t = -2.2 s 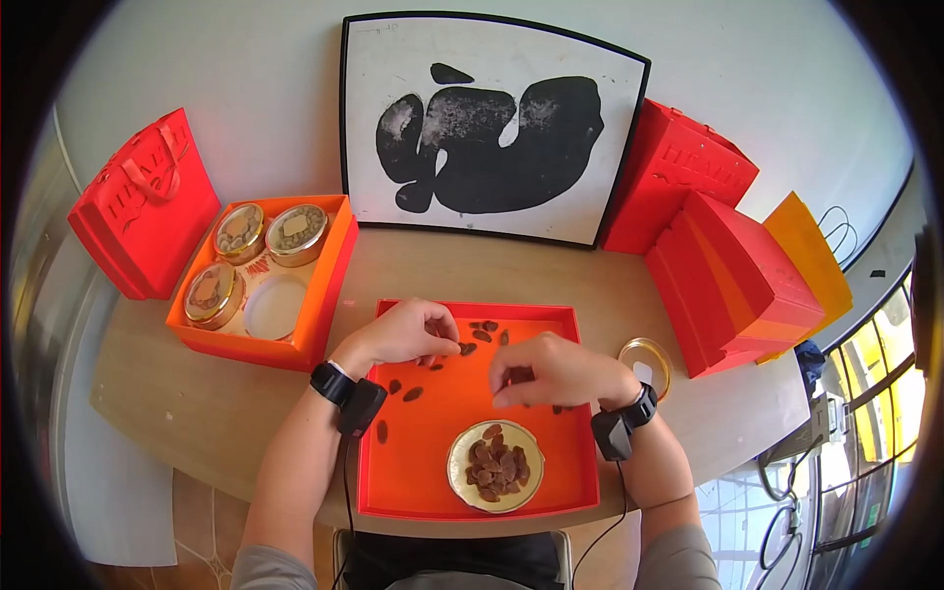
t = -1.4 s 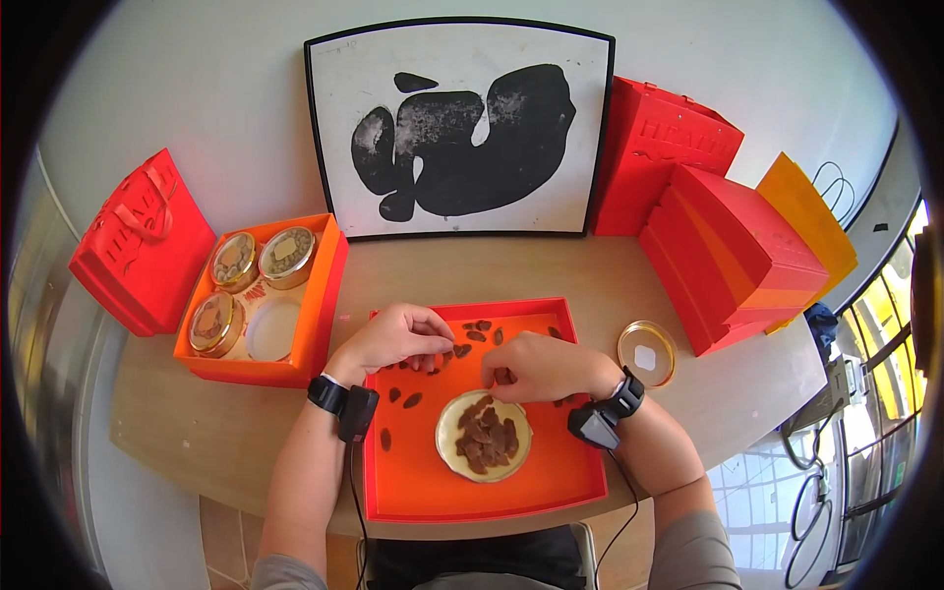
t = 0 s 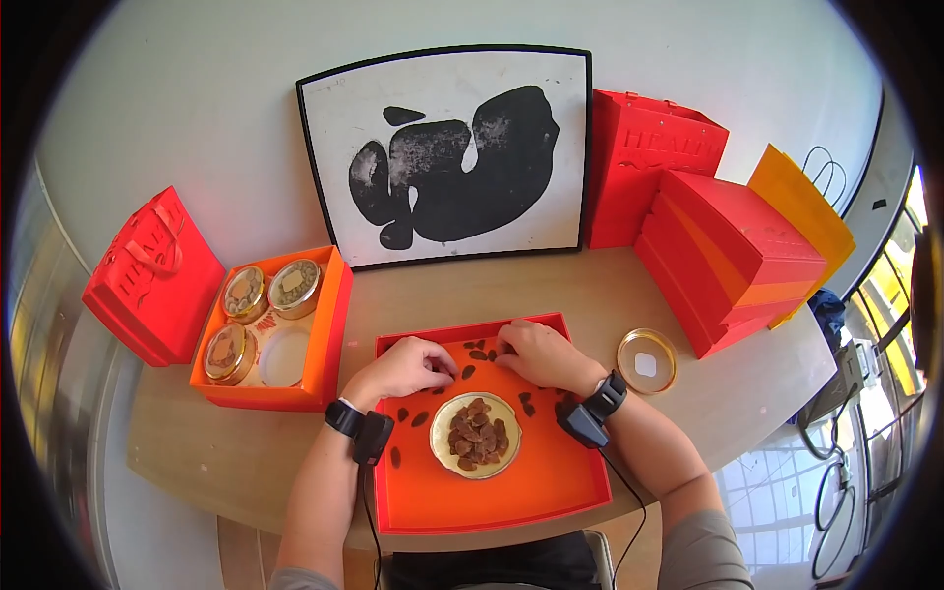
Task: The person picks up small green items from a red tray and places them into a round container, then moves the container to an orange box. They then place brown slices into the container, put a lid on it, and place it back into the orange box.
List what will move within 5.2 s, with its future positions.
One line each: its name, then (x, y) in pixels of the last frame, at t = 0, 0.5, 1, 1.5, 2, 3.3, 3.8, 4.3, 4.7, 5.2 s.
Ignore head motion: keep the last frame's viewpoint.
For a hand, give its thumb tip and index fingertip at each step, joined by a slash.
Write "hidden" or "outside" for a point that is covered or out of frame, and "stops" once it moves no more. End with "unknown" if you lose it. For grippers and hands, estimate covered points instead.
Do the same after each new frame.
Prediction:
left hand: (449, 384)/(453, 374) (447, 381)/(450, 370) (452, 381)/(448, 377) (429, 385)/(430, 370) (423, 387)/(420, 382) (434, 388)/(426, 381) (467, 412)/(469, 401) (433, 387)/(433, 370) (434, 381)/(432, 374) (444, 395)/(439, 390)
right hand: (500, 360)/(504, 348) (493, 359)/(489, 349) (493, 357)/(494, 350) (486, 372)/(479, 371) (486, 384)/(477, 372) (490, 371)/(482, 353) (486, 379)/(481, 363) (486, 369)/(486, 361) (485, 374)/(480, 369) (497, 382)/(487, 378)

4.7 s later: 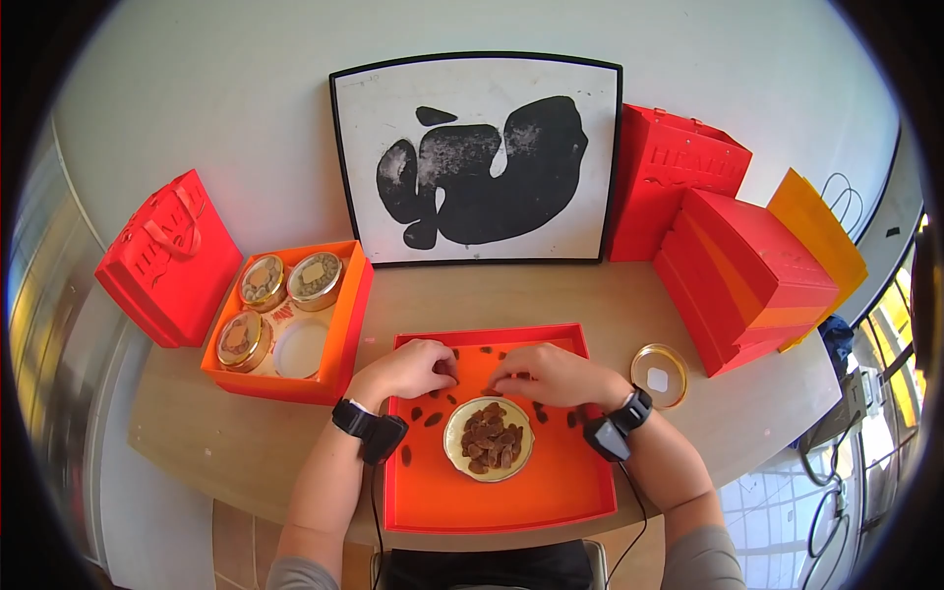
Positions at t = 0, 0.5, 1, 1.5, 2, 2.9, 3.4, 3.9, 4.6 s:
round gold-rimmed container: (488, 438) (490, 423) (487, 471) (487, 471) (487, 471) (495, 389) stops
left hand: (450, 382)/(449, 375) (462, 398)/(456, 392) (459, 400)/(461, 387) (451, 400)/(447, 391) (484, 438)/(485, 425) (435, 376)/(433, 362) (417, 383)/(427, 379) (422, 382)/(427, 381) (475, 355)/(475, 352)
right hand: (504, 379)/(498, 374) (514, 388)/(504, 383) (514, 397)/(508, 386) (506, 395)/(509, 385) (545, 407)/(535, 390) (536, 373)/(536, 364) (572, 412)/(571, 401) (569, 404)/(560, 401) (545, 333)/(548, 331)

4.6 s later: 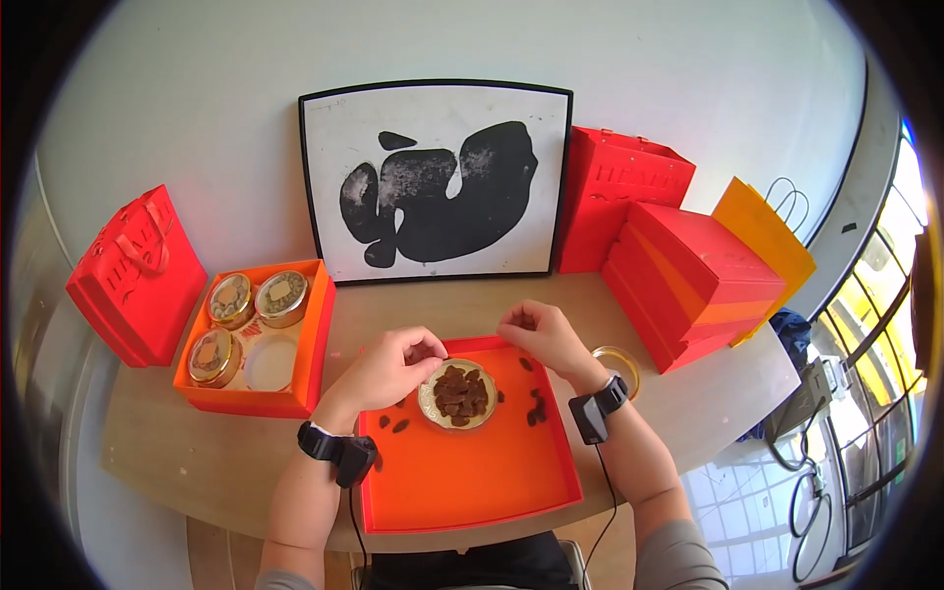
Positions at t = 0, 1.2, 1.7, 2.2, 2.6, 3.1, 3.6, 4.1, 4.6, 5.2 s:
left hand: (438, 361)/(437, 359) (435, 376)/(438, 372) (425, 379)/(433, 375) (411, 377)/(408, 365) (417, 381)/(418, 376) (425, 383)/(427, 374) (454, 425)/(454, 414) (428, 394)/(426, 392) (434, 393)/(442, 389) (429, 388)/(431, 383)
right hand: (500, 339)/(503, 338) (492, 377)/(492, 372) (489, 387)/(487, 374) (538, 412)/(533, 395) (540, 402)/(542, 401) (498, 388)/(498, 383) (468, 421)/(462, 413) (482, 387)/(476, 384) (485, 384)/(480, 376) (516, 442)/(515, 431)

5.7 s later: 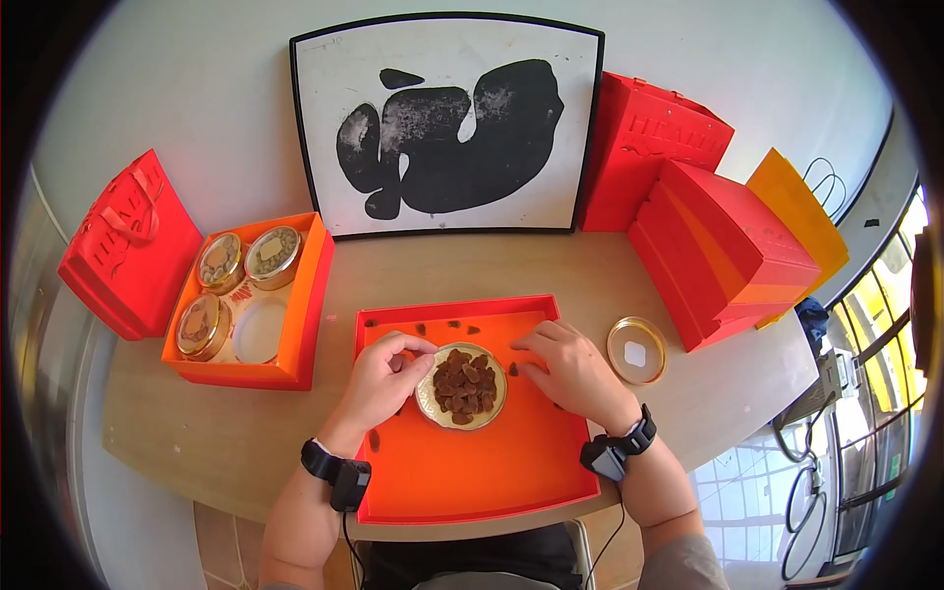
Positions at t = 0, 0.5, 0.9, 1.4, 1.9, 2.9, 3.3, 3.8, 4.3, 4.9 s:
right hand: (525, 367)/(520, 348) (526, 378)/(526, 369) (525, 374)/(517, 361) (537, 380)/(535, 378) (546, 376)/(543, 375) (550, 380)/(544, 379) (560, 361)/(548, 356) (560, 370)/(556, 367) (558, 368)/(555, 369) (550, 372)/(549, 367)

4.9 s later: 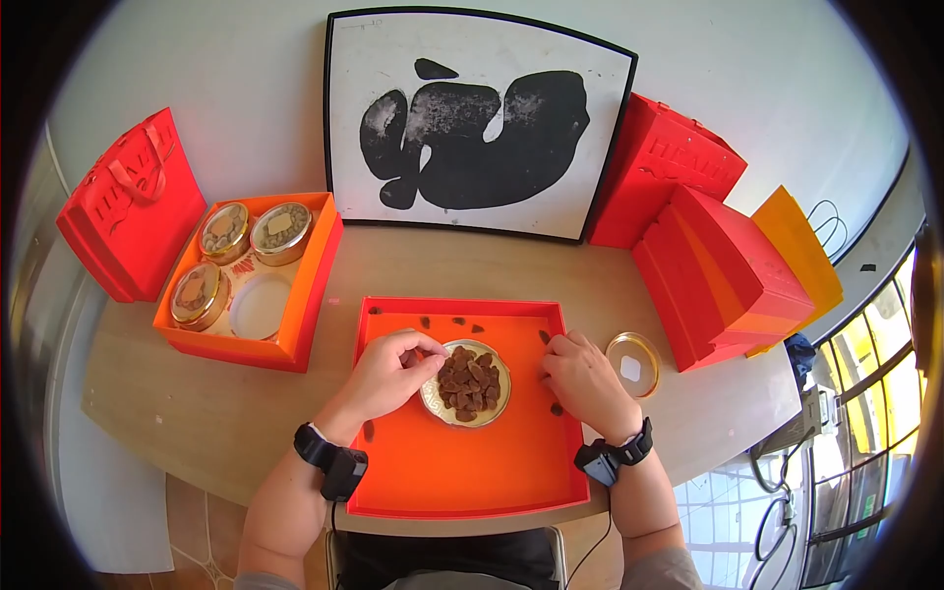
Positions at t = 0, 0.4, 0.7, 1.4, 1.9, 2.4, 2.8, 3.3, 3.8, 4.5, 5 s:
round gold-rimmed container: (465, 383) (465, 383) (465, 383) (465, 383) (465, 383) (465, 383) (466, 383) (468, 382) (449, 375) (465, 390) (451, 428)
brown slice: (544, 336) (544, 336) (544, 336) (544, 336) (541, 348) (537, 359) hidden hidden hidden hidden hidden
left hand: (441, 360)/(443, 357) (441, 361)/(443, 357) (441, 361)/(443, 357) (438, 360)/(442, 357) (439, 360)/(443, 356) (440, 361)/(443, 357) (442, 365)/(445, 360) (422, 385)/(426, 372) (391, 388)/(392, 371) (399, 383)/(399, 375) (388, 373)/(393, 352)
right hand: (551, 377)/(550, 372) (560, 381)/(553, 377) (559, 386)/(554, 377) (565, 407)/(564, 399) (547, 351)/(540, 329) (554, 362)/(544, 360) (518, 369)/(513, 351) (515, 357)/(514, 343) (512, 367)/(509, 348) (511, 383)/(497, 353) (497, 405)/(485, 384)

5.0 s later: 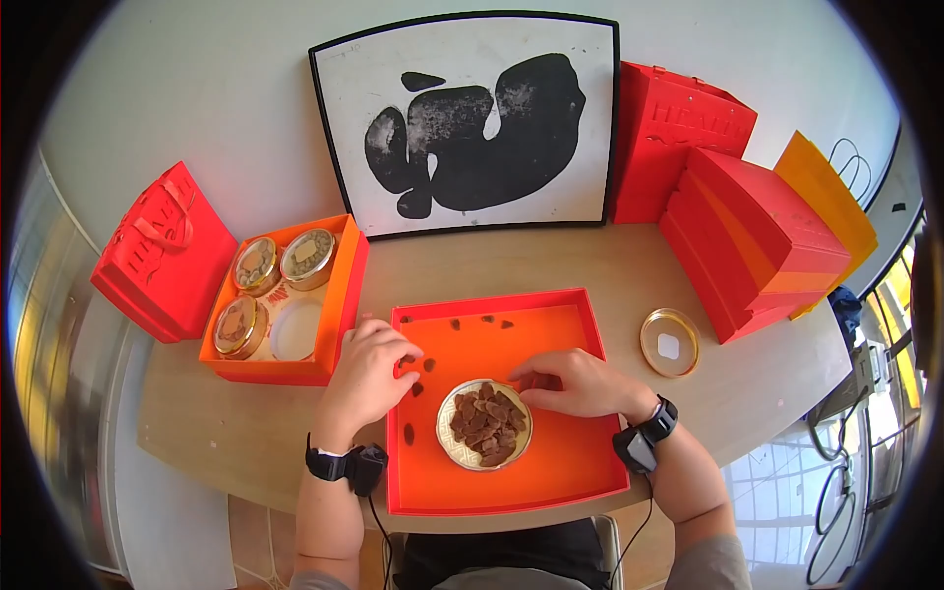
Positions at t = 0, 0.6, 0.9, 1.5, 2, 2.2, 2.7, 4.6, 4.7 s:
left hand: (419, 377)/(421, 356) (434, 389)/(433, 378) (452, 396)/(458, 375) (423, 372)/(427, 365) (424, 373)/(421, 365) (423, 374)/(418, 364) (429, 359)/(422, 354) (412, 361)/(411, 358) (413, 360)/(410, 356)

